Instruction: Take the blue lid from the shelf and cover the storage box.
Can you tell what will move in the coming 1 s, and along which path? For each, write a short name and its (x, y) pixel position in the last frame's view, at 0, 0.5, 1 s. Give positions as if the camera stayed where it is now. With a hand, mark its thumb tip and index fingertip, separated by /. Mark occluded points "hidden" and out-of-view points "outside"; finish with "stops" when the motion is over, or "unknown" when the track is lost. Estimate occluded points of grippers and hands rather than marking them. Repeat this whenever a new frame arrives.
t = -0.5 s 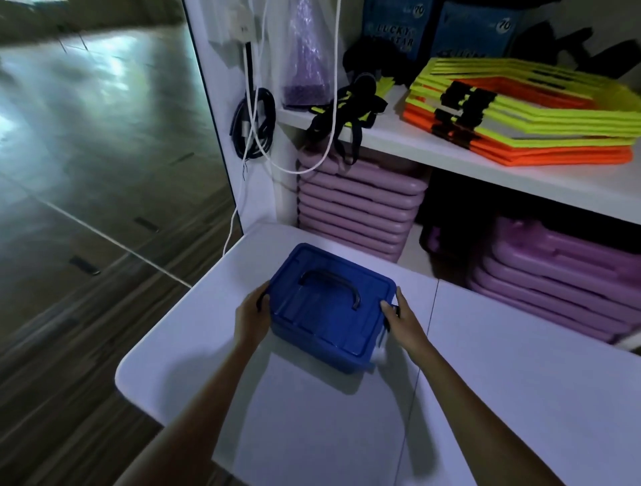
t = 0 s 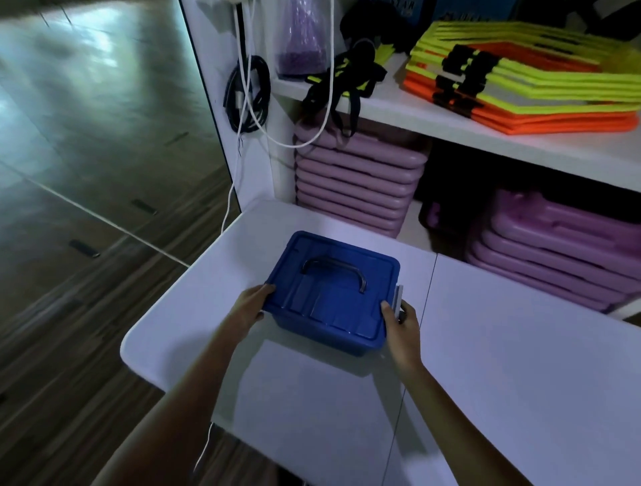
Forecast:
left hand: (272, 289)/(278, 293) (271, 284)/(271, 272) (292, 291)/(286, 277)
right hand: (385, 303)/(390, 300) (370, 315)/(387, 299) (363, 315)/(382, 296)

